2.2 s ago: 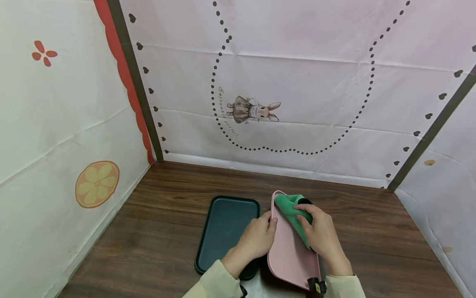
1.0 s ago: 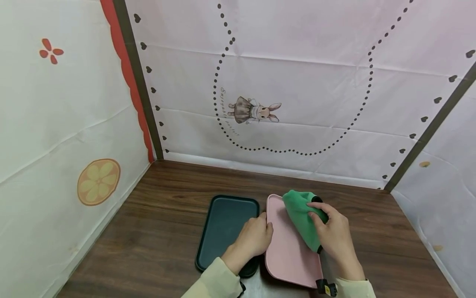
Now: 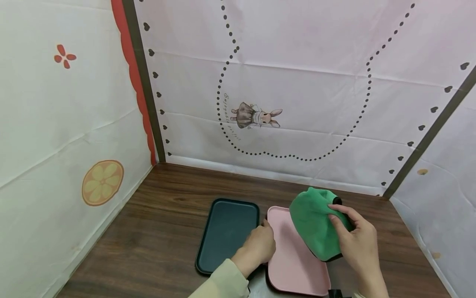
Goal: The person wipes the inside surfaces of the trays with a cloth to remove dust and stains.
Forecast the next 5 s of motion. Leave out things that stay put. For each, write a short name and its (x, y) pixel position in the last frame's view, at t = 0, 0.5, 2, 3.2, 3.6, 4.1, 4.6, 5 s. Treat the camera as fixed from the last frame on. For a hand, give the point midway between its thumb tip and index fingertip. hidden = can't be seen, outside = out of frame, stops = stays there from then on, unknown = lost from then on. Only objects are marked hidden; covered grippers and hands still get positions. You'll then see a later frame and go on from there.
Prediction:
green cloth: (317, 221) (323, 222) (325, 226) (302, 226) (285, 223) (258, 222) (240, 232) (237, 234)
left hand: (258, 227) (260, 230) (261, 226) (218, 217) (203, 215) (199, 220) (197, 230) (197, 229)
right hand: (319, 207) (327, 207) (328, 209) (302, 209) (283, 207) (254, 210) (233, 220) (224, 237)

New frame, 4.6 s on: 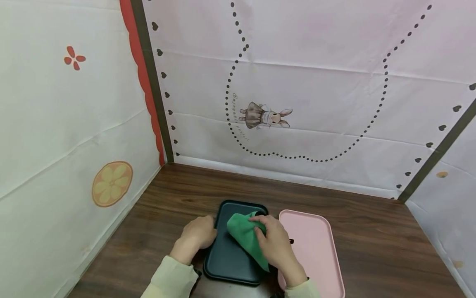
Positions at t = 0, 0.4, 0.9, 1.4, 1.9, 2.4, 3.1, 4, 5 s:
dark green tray: (238, 241) (238, 241) (238, 239) (239, 238) (239, 236) (243, 229) (257, 226) (265, 229) (265, 226)
green cloth: (249, 235) (245, 237) (247, 235) (251, 232) (252, 230) (263, 218) (276, 207) (282, 204) (262, 207)
left hand: (205, 232) (205, 231) (207, 213) (217, 215) (215, 207) (218, 203) (231, 203) (239, 204) (239, 198)
right hand: (242, 223) (232, 240) (239, 235) (244, 229) (246, 226) (258, 214) (270, 203) (276, 199) (255, 202)

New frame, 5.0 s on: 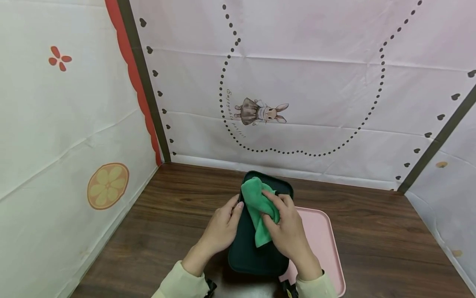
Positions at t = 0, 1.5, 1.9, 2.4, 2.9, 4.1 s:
dark green tray: (263, 224) (248, 206) (246, 204) (244, 202) (248, 204) (256, 214)
green cloth: (260, 205) (249, 236) (255, 237) (270, 232) (279, 227) (283, 212)
left hand: (235, 196) (215, 186) (213, 185) (212, 184) (215, 185) (228, 191)
right hand: (252, 200) (238, 229) (245, 230) (260, 225) (269, 218) (275, 204)

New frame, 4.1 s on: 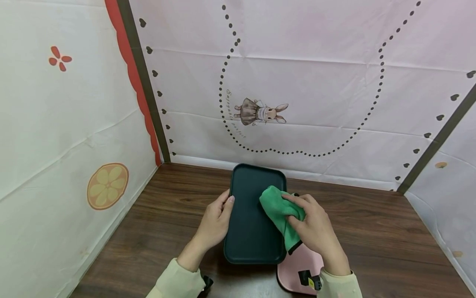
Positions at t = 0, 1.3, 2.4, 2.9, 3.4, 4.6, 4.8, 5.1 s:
dark green tray: (256, 214) (265, 225) (268, 230) (268, 230) (266, 226) (258, 214) stops
green cloth: (283, 213) (282, 201) (272, 202) (269, 204) (263, 211) (256, 222) stops
left hand: (228, 191) (238, 199) (245, 206) (242, 214) (238, 201) (228, 192) stops
right hand: (275, 204) (277, 195) (266, 197) (261, 199) (253, 205) (246, 214) stops

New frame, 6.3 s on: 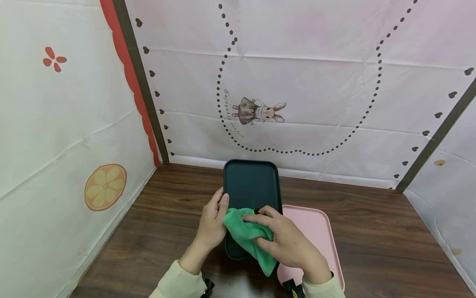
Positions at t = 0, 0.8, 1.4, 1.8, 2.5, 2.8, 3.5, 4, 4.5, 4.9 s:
dark green tray: (253, 209) (248, 205) (246, 204) (244, 203) (243, 201) (243, 201) (243, 202) (247, 204) (249, 207) (250, 209)
green cloth: (251, 234) (250, 246) (254, 249) (261, 249) (270, 245) (274, 243) (277, 237) (277, 232) (277, 227) (278, 223)
left hand: (221, 190) (216, 187) (213, 186) (212, 185) (211, 184) (210, 184) (212, 185) (215, 186) (218, 188) (221, 189)
right hand: (239, 228) (239, 237) (242, 241) (248, 240) (257, 236) (261, 233) (266, 225) (267, 219) (268, 215) (270, 211)

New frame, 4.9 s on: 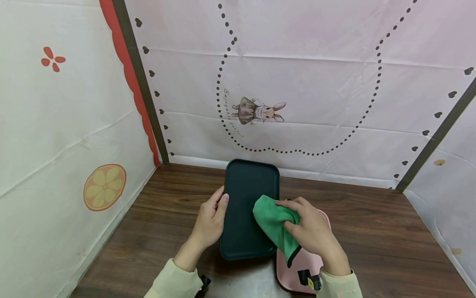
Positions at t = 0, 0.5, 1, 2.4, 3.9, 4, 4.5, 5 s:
dark green tray: (250, 209) (252, 213) (256, 216) (261, 225) (265, 232) stops
green cloth: (277, 223) (280, 217) (284, 209) (285, 202) (276, 203) (275, 203) (271, 206) (266, 211)
left hand: (221, 189) (223, 191) (228, 194) (234, 198) (240, 204) stops
right hand: (270, 211) (273, 206) (279, 199) (281, 193) (271, 194) (270, 194) (266, 197) (258, 203)

